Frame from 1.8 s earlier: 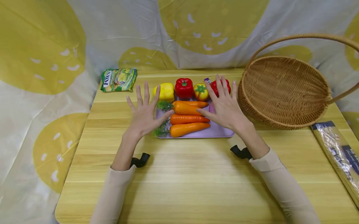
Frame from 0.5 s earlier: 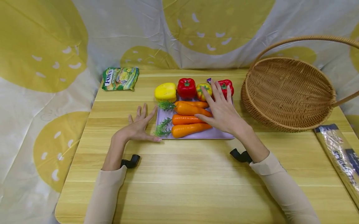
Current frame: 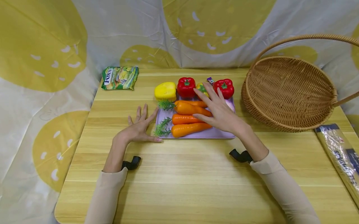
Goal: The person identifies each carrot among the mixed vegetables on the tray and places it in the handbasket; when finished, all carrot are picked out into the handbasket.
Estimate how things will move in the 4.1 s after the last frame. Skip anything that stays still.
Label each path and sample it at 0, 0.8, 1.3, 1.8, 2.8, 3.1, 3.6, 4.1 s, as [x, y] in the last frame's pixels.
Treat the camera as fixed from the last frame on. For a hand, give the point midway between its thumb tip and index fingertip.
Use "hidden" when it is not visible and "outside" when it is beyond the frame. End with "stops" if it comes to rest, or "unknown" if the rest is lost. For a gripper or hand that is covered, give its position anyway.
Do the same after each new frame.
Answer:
orange carrot: [190, 109] [190, 109] [189, 107] [189, 108] [194, 103] [202, 103] [231, 100] [274, 92]
right hand: [190, 102] [180, 105] [178, 107] [178, 107] [183, 98] [191, 94] [223, 86] [273, 73]

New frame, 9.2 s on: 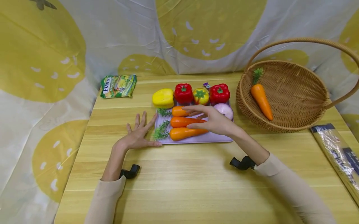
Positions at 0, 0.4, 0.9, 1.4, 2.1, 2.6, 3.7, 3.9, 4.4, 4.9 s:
orange carrot: [187, 133] [187, 133] [187, 133] [185, 133] [184, 134] [184, 135] [190, 126] [195, 121] [200, 120] [201, 117]
right hand: [181, 118] [177, 127] [175, 131] [174, 132] [171, 137] [171, 138] [177, 126] [182, 121] [185, 116] [186, 112]

